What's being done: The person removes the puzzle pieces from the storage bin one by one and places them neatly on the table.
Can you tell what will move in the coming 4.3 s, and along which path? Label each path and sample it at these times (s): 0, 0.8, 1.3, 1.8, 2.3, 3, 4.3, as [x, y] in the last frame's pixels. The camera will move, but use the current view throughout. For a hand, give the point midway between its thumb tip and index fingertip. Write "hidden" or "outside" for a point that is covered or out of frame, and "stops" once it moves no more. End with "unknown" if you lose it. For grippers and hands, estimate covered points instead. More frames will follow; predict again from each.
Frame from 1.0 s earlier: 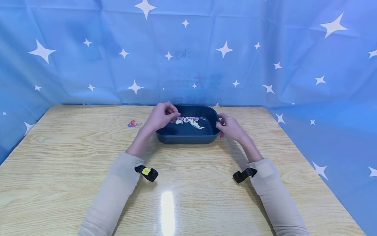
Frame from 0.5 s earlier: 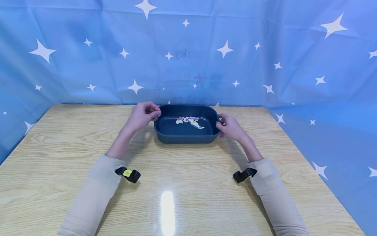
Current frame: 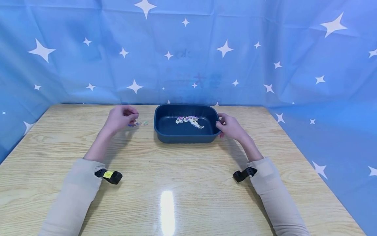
small pale pink puzzle piece: [138, 115] [124, 124] stops
left hand: [142, 115] [129, 123] [128, 122] [130, 115] [145, 110] [170, 115] [186, 121]

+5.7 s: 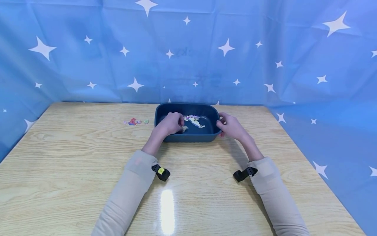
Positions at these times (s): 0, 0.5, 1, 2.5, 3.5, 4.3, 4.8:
white fish-shaped puzzle piece: [184, 128] [187, 121] [181, 113] [118, 123] stops
left hand: [187, 126] [191, 119] [184, 113] [120, 123] [120, 116] [149, 110] [172, 113]

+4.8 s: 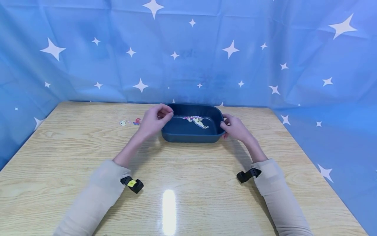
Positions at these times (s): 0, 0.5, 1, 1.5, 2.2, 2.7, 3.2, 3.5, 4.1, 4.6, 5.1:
small purple-pink puzzle piece: [190, 119] [190, 119] [190, 119] [189, 120] [188, 126] [187, 128] [188, 128] [191, 120] [186, 103] [171, 103] [142, 111]
left hand: [176, 113] [192, 114] [194, 114] [192, 119] [191, 124] [192, 124] [193, 128] [195, 121] [190, 105] [174, 106] [145, 112]

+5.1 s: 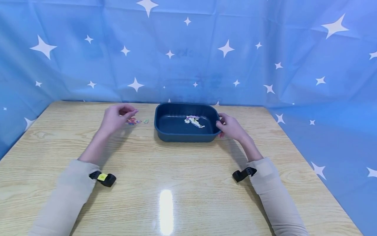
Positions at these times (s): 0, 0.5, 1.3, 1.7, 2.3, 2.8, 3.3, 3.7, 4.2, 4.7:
small purple-pink puzzle piece: [137, 111] [110, 120] [110, 123] stops
left hand: [140, 112] [114, 121] [113, 117] [129, 111] [156, 110] [176, 111] [192, 109] [198, 112] [197, 119] [196, 120]

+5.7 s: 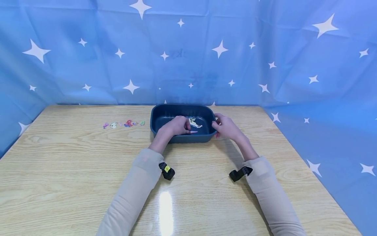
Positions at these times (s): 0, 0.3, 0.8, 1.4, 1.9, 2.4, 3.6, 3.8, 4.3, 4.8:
long purple puzzle piece: [193, 132] [191, 130] [189, 130] [191, 108] [181, 106] [163, 107] [140, 133] stops
left hand: [195, 131] [193, 131] [192, 130] [195, 110] [185, 106] [166, 109] [142, 134] [141, 135] [143, 127] [152, 116]

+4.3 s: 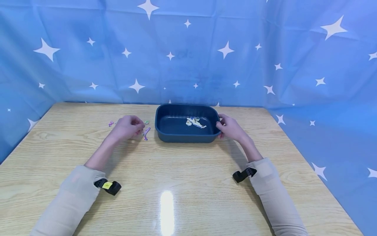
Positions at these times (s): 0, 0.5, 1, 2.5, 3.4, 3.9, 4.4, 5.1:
small cream-yellow puzzle piece: [188, 123] [188, 123] [188, 123] [189, 126] [189, 127] [188, 128] [186, 131] [186, 119]
left hand: [148, 126] [157, 116] [174, 113] [194, 123] [193, 127] [194, 127] [190, 132] [193, 117]

